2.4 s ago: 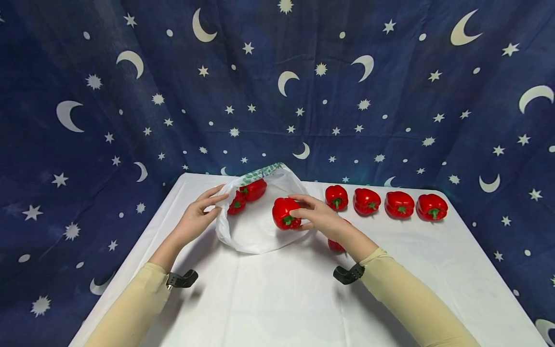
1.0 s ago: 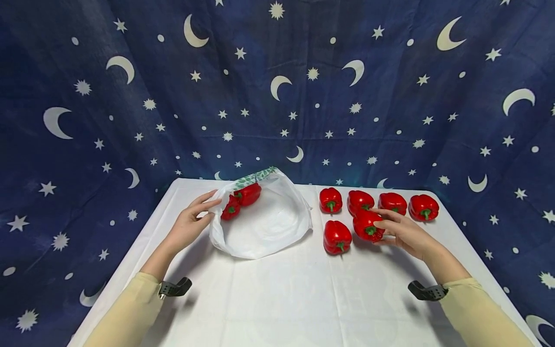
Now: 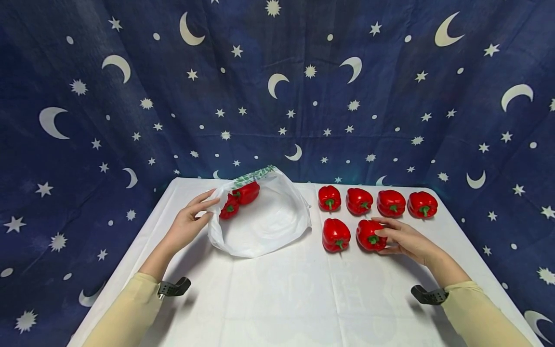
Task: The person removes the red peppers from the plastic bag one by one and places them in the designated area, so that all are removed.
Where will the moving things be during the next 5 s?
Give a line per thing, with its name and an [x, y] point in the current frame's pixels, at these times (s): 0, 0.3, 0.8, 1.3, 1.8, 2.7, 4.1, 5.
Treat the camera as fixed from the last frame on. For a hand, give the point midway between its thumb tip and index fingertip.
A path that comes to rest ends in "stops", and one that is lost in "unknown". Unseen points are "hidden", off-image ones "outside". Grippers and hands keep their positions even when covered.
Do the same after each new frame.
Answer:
right hand: [376, 227] [375, 227] [375, 229] [378, 230] [384, 226] [319, 211] [236, 203] [230, 202]

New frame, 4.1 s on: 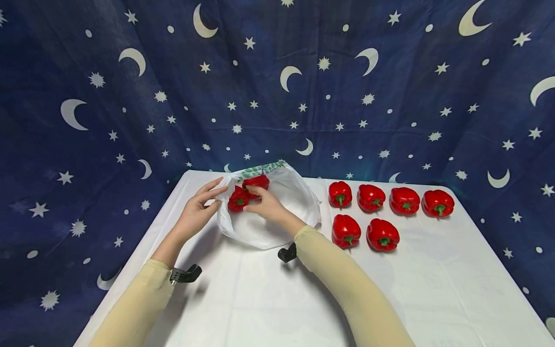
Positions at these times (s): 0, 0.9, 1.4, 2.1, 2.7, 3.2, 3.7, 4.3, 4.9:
red bell pepper: [238, 200] [238, 201] [247, 204] [257, 216] [257, 217] [257, 218] [258, 218] [258, 217] [264, 215]
right hand: [246, 197] [240, 196] [254, 202] [265, 215] [264, 208] [259, 208] [259, 210] [258, 212] [265, 209]

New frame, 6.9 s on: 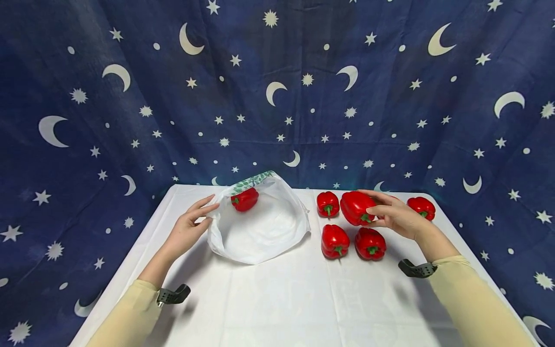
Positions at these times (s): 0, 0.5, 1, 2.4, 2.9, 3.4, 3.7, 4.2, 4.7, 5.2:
red bell pepper: [358, 208] [388, 213] [402, 228] [405, 243] stops
right hand: [365, 201] [397, 207] [410, 222] [413, 238] [414, 237] [426, 231] [419, 216] [319, 219] [265, 208] [254, 197]

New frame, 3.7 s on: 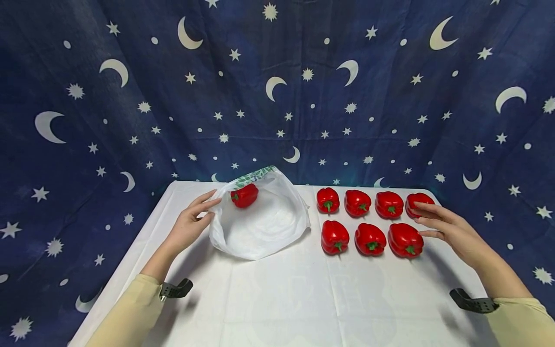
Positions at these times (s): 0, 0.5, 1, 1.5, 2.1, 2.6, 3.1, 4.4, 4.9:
red bell pepper: [245, 196] [245, 196] [245, 196] [245, 196] [243, 195] [246, 203] [258, 220] stops
right hand: [419, 212] [319, 215] [265, 205] [253, 194] [249, 191] [250, 200] [263, 215] [258, 211] [255, 214]

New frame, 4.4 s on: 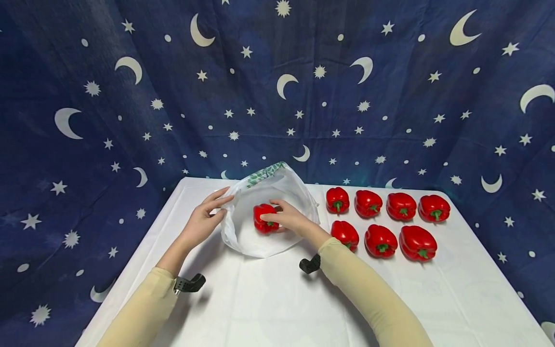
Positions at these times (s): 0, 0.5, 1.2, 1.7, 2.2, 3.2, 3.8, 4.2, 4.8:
red bell pepper: [266, 218] [267, 218] [268, 218] [274, 215] [297, 213] [384, 212] [438, 214] [453, 225] [455, 240]
right hand: [266, 209] [264, 213] [266, 212] [274, 210] [300, 208] [391, 204] [447, 208] [459, 219] [462, 232]

